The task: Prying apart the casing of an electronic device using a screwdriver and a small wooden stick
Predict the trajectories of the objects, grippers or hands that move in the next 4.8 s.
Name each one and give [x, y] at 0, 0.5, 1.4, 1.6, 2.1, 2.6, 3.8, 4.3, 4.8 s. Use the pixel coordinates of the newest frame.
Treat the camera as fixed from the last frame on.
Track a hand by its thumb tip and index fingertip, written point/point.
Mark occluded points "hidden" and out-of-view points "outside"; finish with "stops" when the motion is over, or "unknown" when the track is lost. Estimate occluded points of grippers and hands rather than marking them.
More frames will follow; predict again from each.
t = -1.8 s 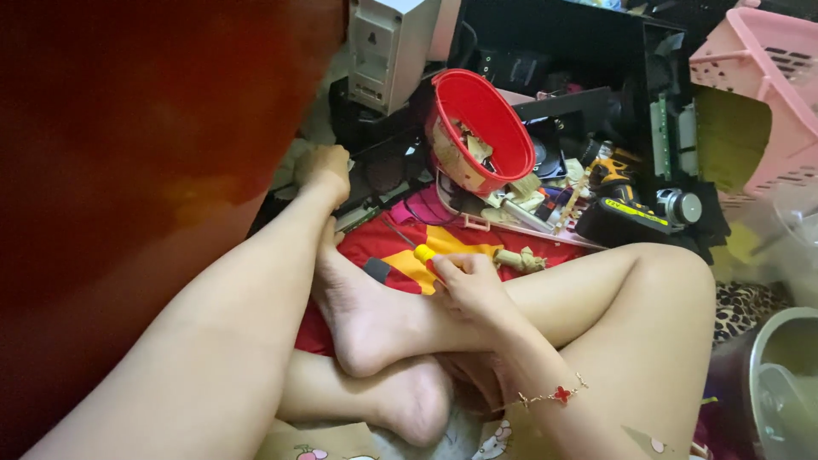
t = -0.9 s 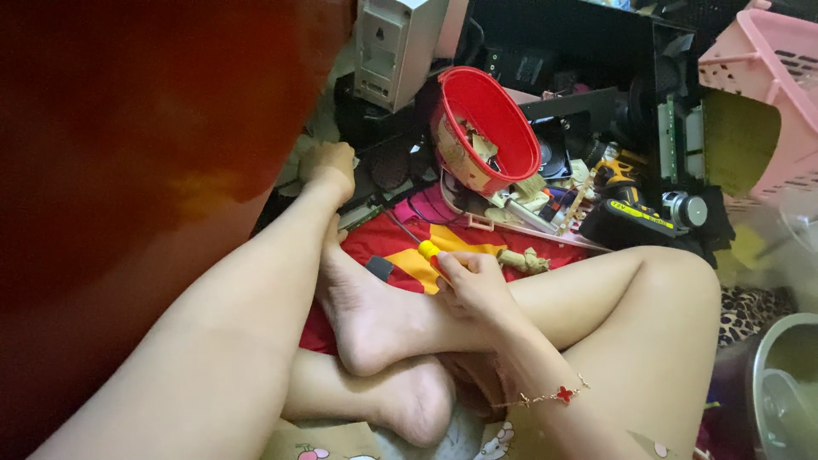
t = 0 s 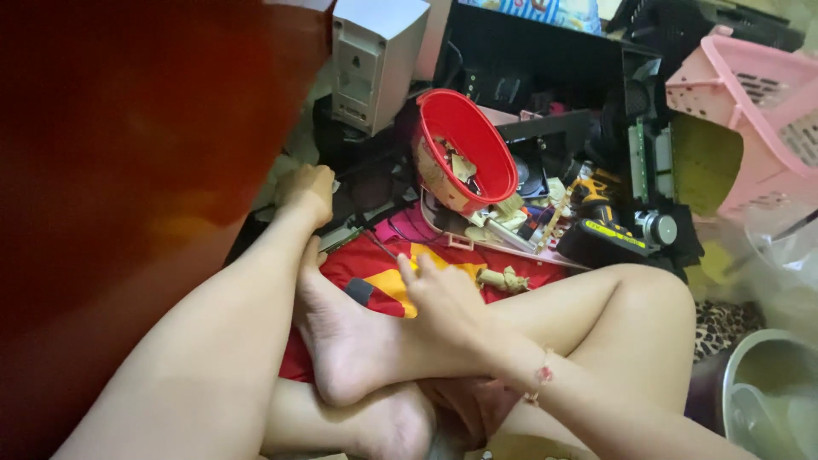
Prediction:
yellow and red screwdriver: [409, 268] [397, 274] [393, 260] [395, 269] [414, 245] [405, 240] [410, 252] [407, 246] [411, 257]
right hand: [426, 301]/[402, 255] [391, 287]/[402, 278] [423, 296]/[393, 257] [385, 301]/[407, 265] [417, 236]/[415, 253] [442, 280]/[407, 230] [439, 271]/[440, 255] [408, 226]/[427, 244] [417, 257]/[415, 260]

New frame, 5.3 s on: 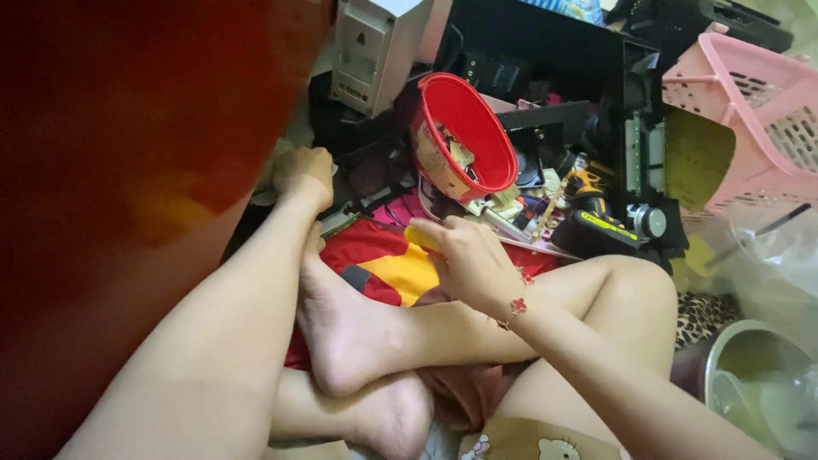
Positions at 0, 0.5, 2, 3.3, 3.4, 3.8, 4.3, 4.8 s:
yellow and red screwdriver: [415, 235] [424, 238] [414, 247] [417, 247] [415, 249] [421, 246] [413, 256] [409, 258]
left hand: [305, 183]/[316, 183] [305, 191]/[316, 184] [318, 205]/[318, 180] [314, 201]/[317, 181] [314, 199]/[319, 180] [312, 198]/[318, 184] stops
right hand: [430, 259]/[411, 224] [426, 226]/[440, 237] [429, 241]/[424, 254] [421, 271]/[417, 239] [416, 272]/[414, 238] [448, 234]/[418, 257] [423, 261]/[425, 266] [415, 281]/[421, 267]

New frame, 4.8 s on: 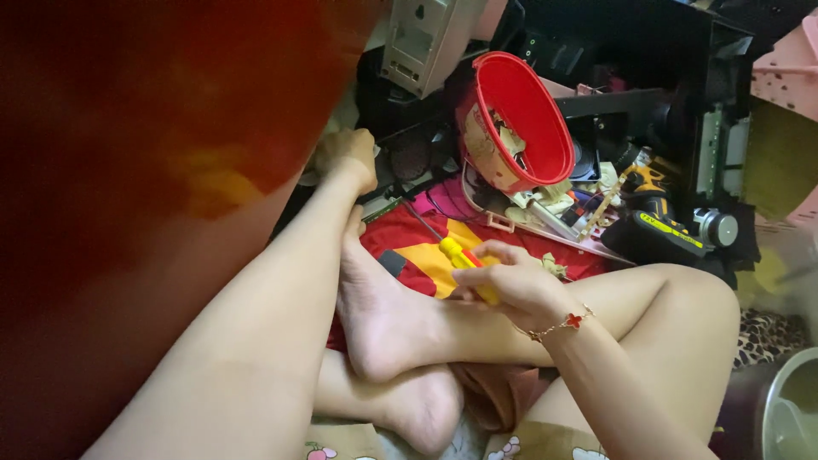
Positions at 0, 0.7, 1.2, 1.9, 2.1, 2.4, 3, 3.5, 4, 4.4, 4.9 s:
yellow and red screwdriver: [451, 249] [432, 269] [466, 257] [461, 246] [458, 254] [458, 251] [457, 250] [453, 255] [456, 258] [469, 243] [451, 253]
long black speaker casing: [385, 171] [389, 184] [388, 176] [365, 183] [361, 192] [349, 196] stops
left hand: [351, 178]/[360, 164] [361, 167]/[367, 167] [358, 164]/[366, 165] [405, 177]/[375, 157] [390, 194]/[364, 167] [367, 192]/[365, 174] [362, 196]/[367, 171] [363, 194]/[362, 168] [362, 192]/[356, 163] [363, 194]/[357, 162] [360, 191]/[359, 189]
right hand: [456, 274]/[463, 260] [450, 257]/[450, 280] [484, 259]/[477, 272] [474, 246]/[465, 261] [464, 262]/[467, 266] [463, 263]/[466, 265] [466, 262]/[466, 265] [459, 270]/[461, 272] [461, 274]/[463, 274] [480, 245]/[476, 254] [467, 262]/[447, 266]

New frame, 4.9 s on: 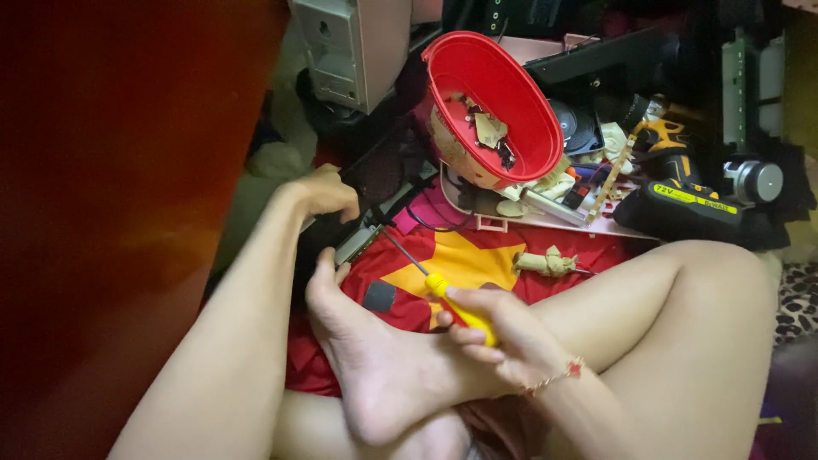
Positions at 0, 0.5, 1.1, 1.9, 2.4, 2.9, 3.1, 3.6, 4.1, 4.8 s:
yellow and red screwdriver: [437, 285] [441, 269] [445, 276] [446, 270] [446, 279] [446, 279] [448, 276] [475, 289] [477, 276] [477, 276]
left hand: [344, 216]/[345, 210] [350, 218]/[344, 180] [355, 216]/[354, 179] [357, 217]/[353, 178] [358, 215]/[352, 176] [357, 215]/[354, 179] [356, 216]/[354, 179] [352, 214]/[347, 177] [348, 210]/[353, 200] [340, 179]/[338, 160]
right hand: [455, 293]/[436, 298] [448, 285]/[465, 279] [468, 282]/[468, 293] [470, 309]/[481, 281] [466, 321]/[486, 291] [472, 316]/[480, 300] [470, 312]/[479, 277] [498, 318]/[500, 285] [381, 217]/[387, 233] [400, 223]/[399, 236]

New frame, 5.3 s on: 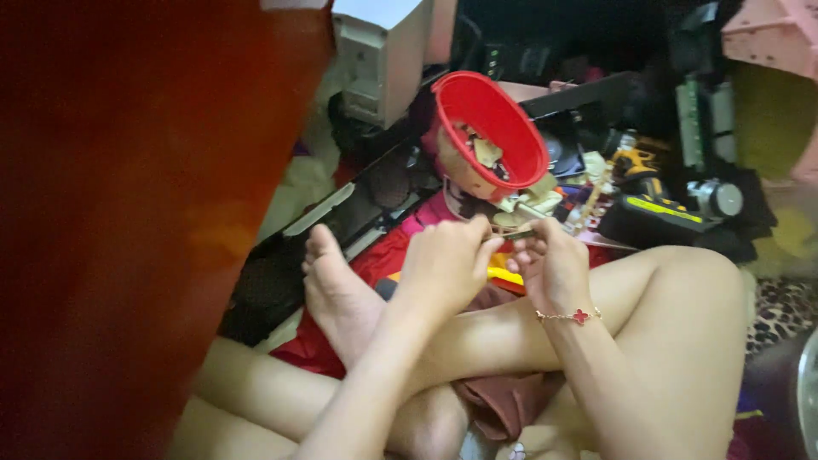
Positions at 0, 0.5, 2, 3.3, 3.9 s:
narrow green and tan circuit board strip: [511, 234] [510, 250] [506, 263] [458, 254] [468, 267]
left hand: [493, 247]/[484, 244] [482, 258]/[480, 262] [511, 283]/[499, 296] [452, 250]/[466, 263] [463, 260]/[480, 270]
right hand: [531, 219]/[525, 225] [534, 227]/[526, 240] [516, 253]/[504, 236] [535, 229]/[532, 241] [470, 229]/[476, 234]

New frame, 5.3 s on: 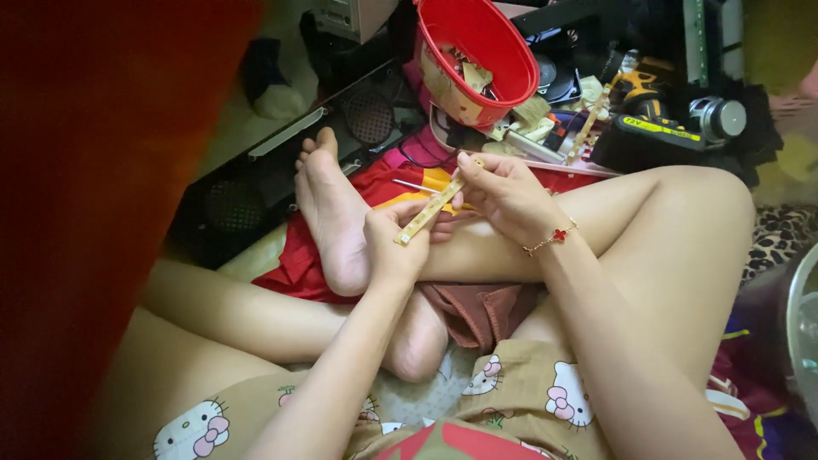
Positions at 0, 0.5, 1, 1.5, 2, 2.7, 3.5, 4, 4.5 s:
yellow and red screwdriver: [451, 197] [451, 197] [451, 197] [451, 197] [451, 197] [451, 197] [451, 197] [451, 197] [458, 212]
narrow green and tan circuit board strip: [437, 202] [448, 199] [566, 120] hidden hidden hidden [607, 98] [565, 113] [565, 113]
left hand: [438, 206]/[441, 199] [456, 211]/[454, 206] [450, 208]/[448, 209] [447, 209]/[448, 212] [449, 211]/[450, 215] [447, 209]/[450, 211] stops
right hand: [463, 154]/[461, 177] [461, 159]/[466, 183] [578, 116]/[553, 126] [526, 184]/[536, 164] [506, 184]/[514, 162] [516, 172]/[516, 161] [594, 110]/[604, 113] [495, 209]/[512, 193] [493, 222]/[506, 189]

